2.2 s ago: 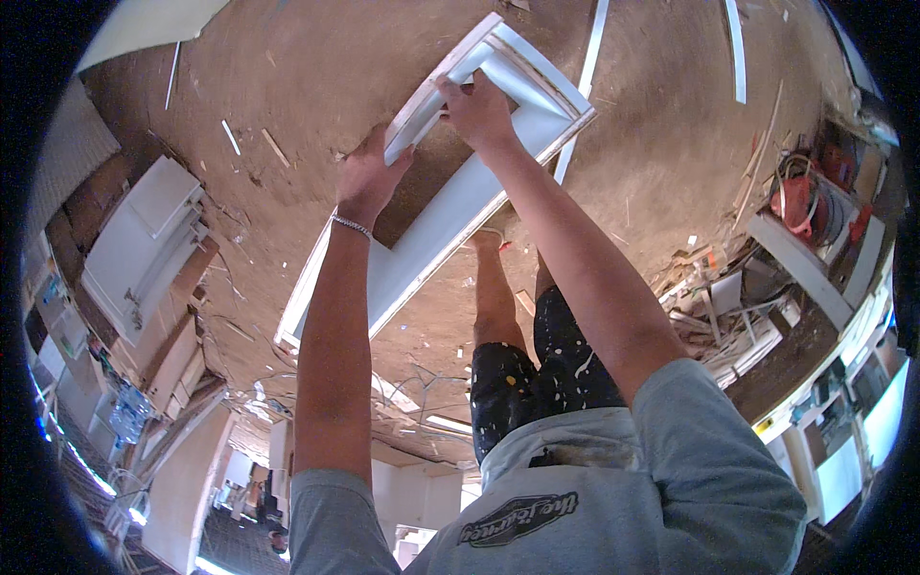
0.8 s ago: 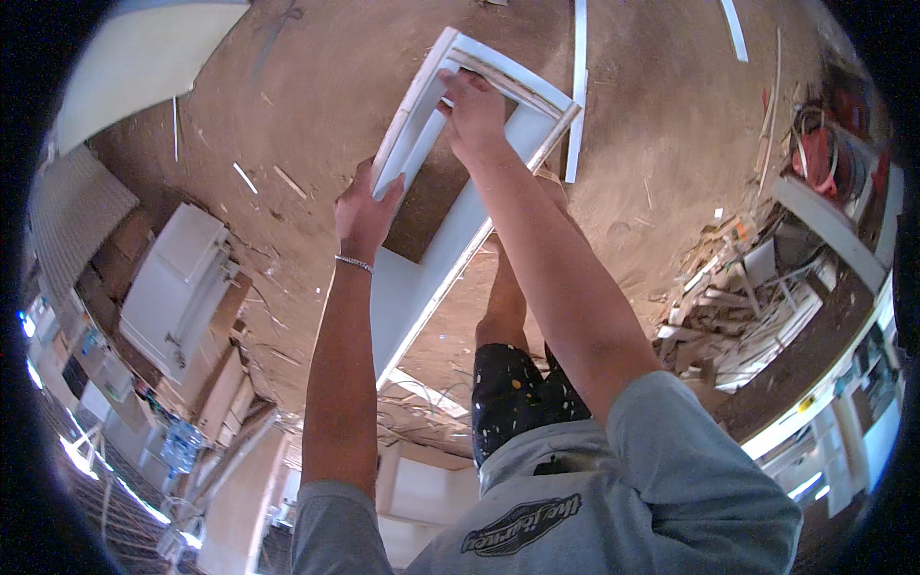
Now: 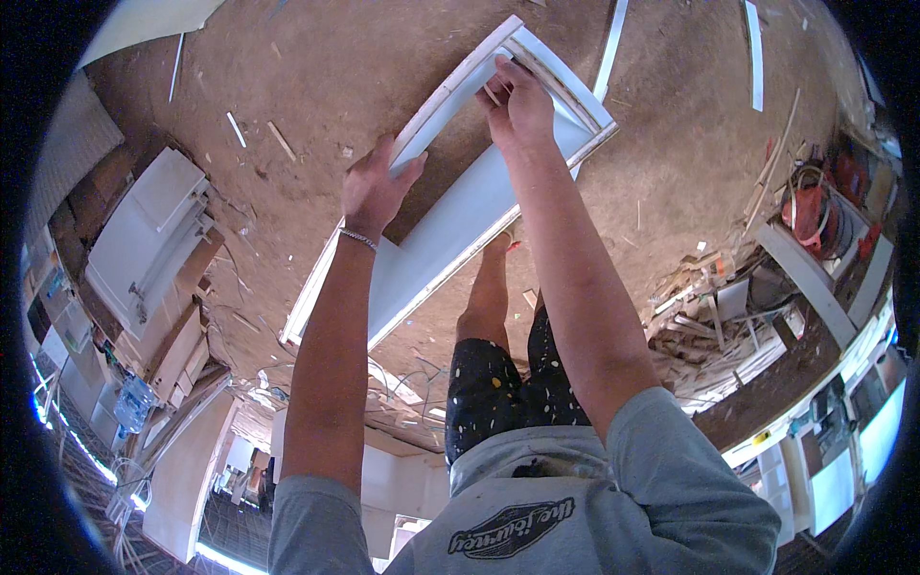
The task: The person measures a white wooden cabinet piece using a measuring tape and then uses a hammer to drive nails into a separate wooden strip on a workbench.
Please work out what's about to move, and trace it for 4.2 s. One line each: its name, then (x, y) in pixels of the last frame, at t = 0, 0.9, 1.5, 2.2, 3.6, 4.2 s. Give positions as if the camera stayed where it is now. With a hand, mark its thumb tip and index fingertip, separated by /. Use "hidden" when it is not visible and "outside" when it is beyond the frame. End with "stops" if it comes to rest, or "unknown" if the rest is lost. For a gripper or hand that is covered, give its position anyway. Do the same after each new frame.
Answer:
short white trim strip: (427, 129) (430, 131) (428, 125) (426, 136) (348, 220) (355, 220)
left hand: (421, 158)/(397, 138) (426, 155)/(397, 135) (425, 152)/(396, 137) (433, 157)/(407, 134) (295, 315)/(296, 305) (300, 314)/(304, 304)
right hand: (502, 59)/(503, 59) (503, 57)/(506, 61) (486, 66)/(488, 68) (504, 58)/(497, 58) (473, 38)/(492, 49) (477, 46)/(497, 57)

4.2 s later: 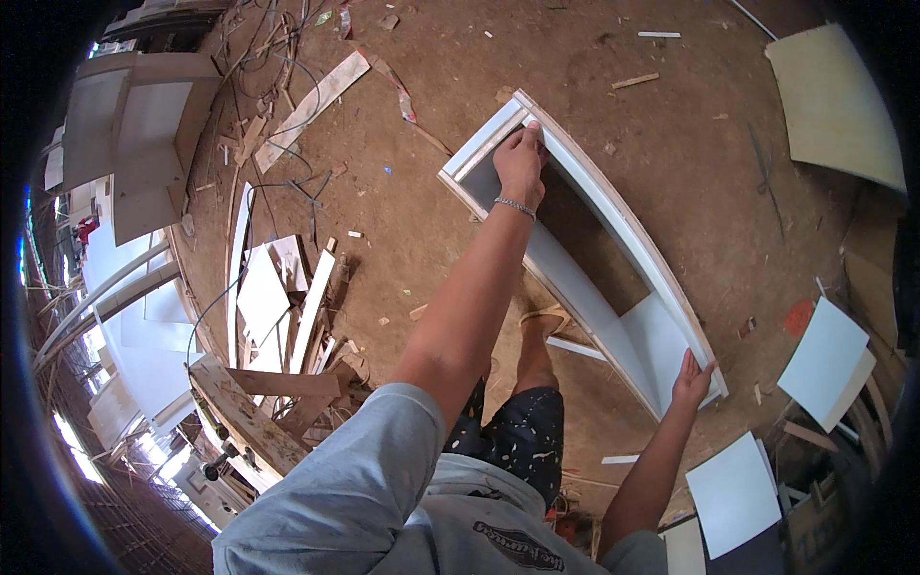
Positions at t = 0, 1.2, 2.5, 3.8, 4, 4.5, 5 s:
short white trim strip: (635, 241) (615, 241) (614, 413) (696, 388) (763, 381) (887, 316) hidden
left hand: (533, 122)/(541, 129) (521, 118)/(527, 123) (713, 292)/(712, 286) (847, 405)/(835, 414) (887, 394)/(879, 393) unknown
right hand: (716, 360)/(699, 354) (714, 359)/(693, 351) (564, 567)/(572, 560) (620, 497)/(615, 490) (688, 487)/(684, 487) (862, 417)/(853, 420) unknown

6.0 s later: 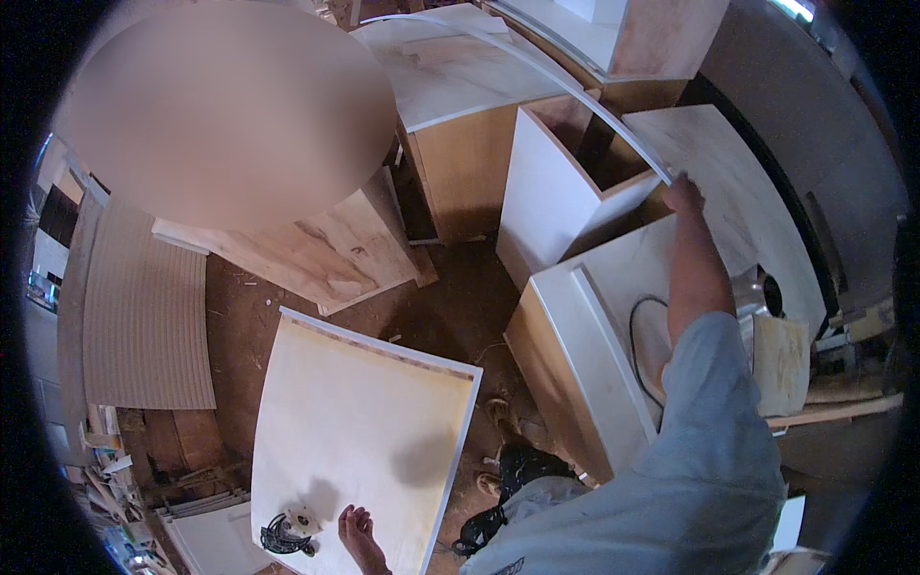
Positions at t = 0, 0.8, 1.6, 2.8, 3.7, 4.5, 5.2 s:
long white trim strip: (575, 89) (429, 425) (437, 460) outside hidden hidden hidden
left hand: (349, 512)/(351, 502) (410, 452)/(418, 435) outside outside outside unknown
right hand: (669, 193)/(681, 176) (442, 492)/(439, 487) (441, 435)/(430, 429) outside unknown

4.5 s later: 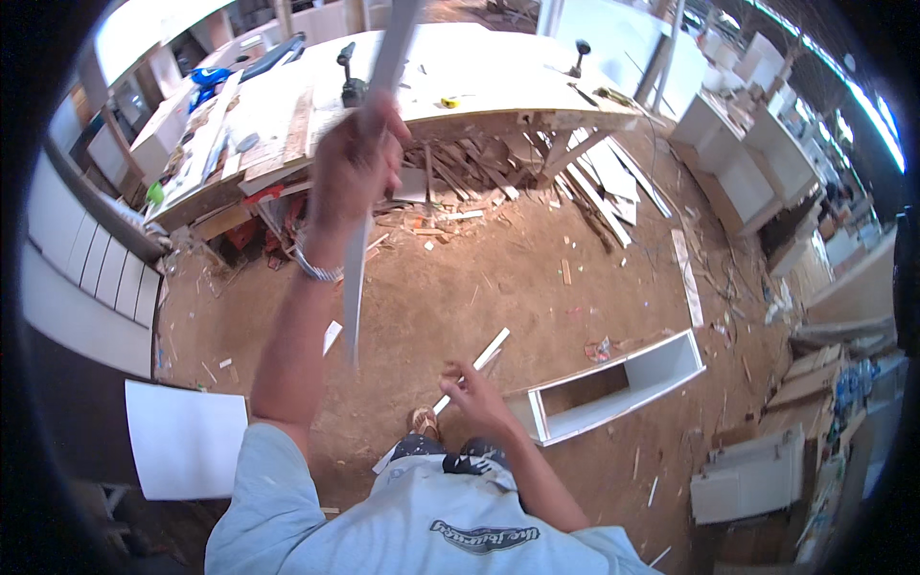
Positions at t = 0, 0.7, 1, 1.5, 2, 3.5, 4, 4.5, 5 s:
long white trim strip: (377, 108) (483, 74) (520, 140) (513, 96) (479, 62) stops
teal cordless drill: (349, 78) (349, 78) (349, 78) (349, 78) (344, 66) (260, 83) stops
teal angle grinder: (379, 77) (379, 77) (379, 77) (379, 77) (379, 77) (350, 83) (285, 100) stops
yellow tape measure: (450, 102) (450, 102) (450, 102) (450, 102) (445, 97) (261, 133) stops
small white trim offcut: hidden hidden hidden (425, 92) (425, 92) (425, 92) (425, 92) (426, 102) (402, 85)
long wooden T-shaped guide: (299, 126) (299, 126) (299, 126) (299, 126) (299, 126) (299, 126) (299, 126) (308, 99) (307, 99)
left hand: (385, 105)/(403, 136) outside (475, 142)/(470, 147) (358, 160)/(355, 163) (355, 70)/(348, 75) (269, 83)/(263, 87) (283, 103)/(276, 108) (318, 92)/(314, 84) (352, 95)/(346, 92)
right hand: (448, 384)/(453, 364) (525, 220)/(530, 225) (523, 180)/(532, 184) (528, 130)/(538, 132) (447, 110)/(458, 98) (344, 89)/(350, 92) (283, 110)/(287, 113) (430, 95)/(445, 86) (400, 91)/(403, 83)

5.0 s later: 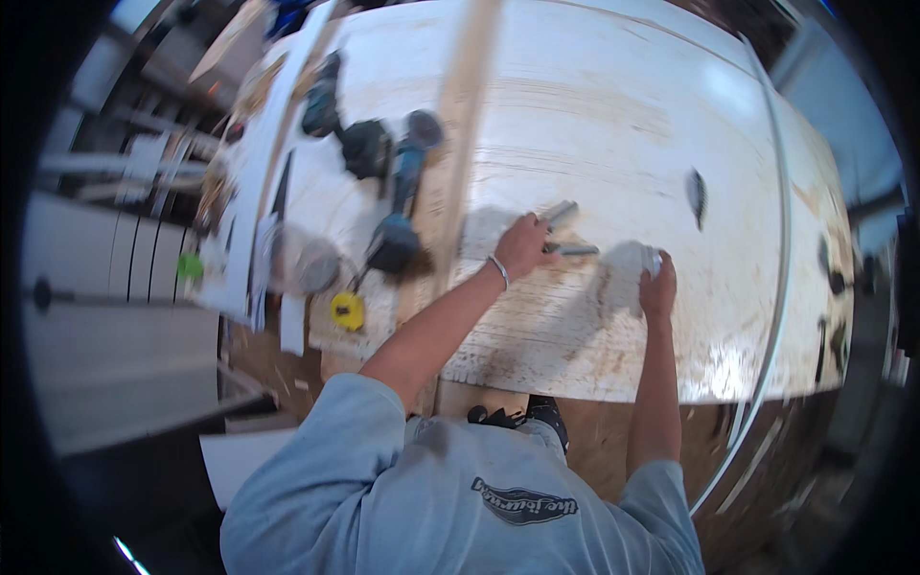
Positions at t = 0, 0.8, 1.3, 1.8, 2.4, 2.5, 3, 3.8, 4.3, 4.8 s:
long white trim strip: (785, 266) (785, 266) (785, 266) (785, 266) (785, 266) (785, 266) (785, 266) (785, 266) (782, 323) (781, 314)
grey metal snips: (558, 233) (370, 328) (364, 336) (364, 336) (386, 319) (398, 332) (488, 305) (483, 249) stops
small white trim offcut: (654, 263) (368, 268) (368, 268) (368, 268) (368, 268) (368, 268) (368, 268) hidden hidden hidden
long wooden T-shaped guide: (448, 180) (448, 180) (438, 218) (536, 264) (501, 289) (501, 289) (501, 289) (555, 212) (582, 219) (667, 213)
left hand: (553, 257)/(542, 228) (372, 344)/(351, 324) (446, 345)/(414, 307) (532, 367)/(522, 327) (386, 318)/(360, 289) (389, 318)/(377, 292) (472, 348)/(470, 334) (525, 361)/(513, 321) (526, 351)/(515, 306) (603, 373)/(588, 324)
right hand: (643, 269)/(656, 250) (513, 362)/(534, 370) (506, 418)/(517, 407) (579, 473)/(594, 472) (576, 439)/(586, 412) (579, 408)/(577, 383) (503, 318)/(489, 323) (501, 283)/(505, 261) (791, 318)/(797, 315) (808, 355)/(820, 355)

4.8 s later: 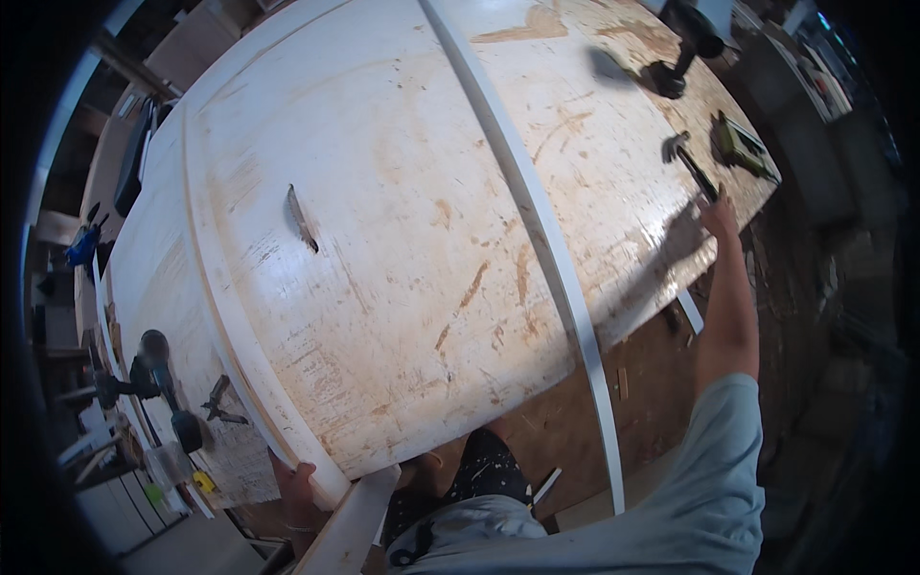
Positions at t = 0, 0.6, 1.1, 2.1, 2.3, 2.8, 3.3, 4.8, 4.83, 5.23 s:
long wooden T-shaped guide: (223, 316) (234, 377) (245, 391) (229, 352) (228, 353) (252, 343) (276, 357) (271, 316) stops
black-handled claw hammer: (696, 172) (463, 376) (310, 505) (239, 326) (239, 323) (316, 316) (468, 315) (470, 293) stops
left hand: (310, 474)/(280, 436) (272, 431)/(269, 415) (267, 422)/(278, 413) (271, 416)/(281, 414) (271, 417)/(281, 416) (310, 401)/(294, 395) (338, 425)/(298, 401) (232, 278)/(232, 277) (233, 276)/(232, 275) (245, 274)/(241, 273)
right hand: (692, 198)/(712, 181) (484, 380)/(486, 373) (335, 494)/(343, 489) (251, 315)/(257, 289) (249, 312)/(256, 289) (341, 308)/(342, 268) (480, 310)/(484, 273) (484, 296)/(500, 270) stops

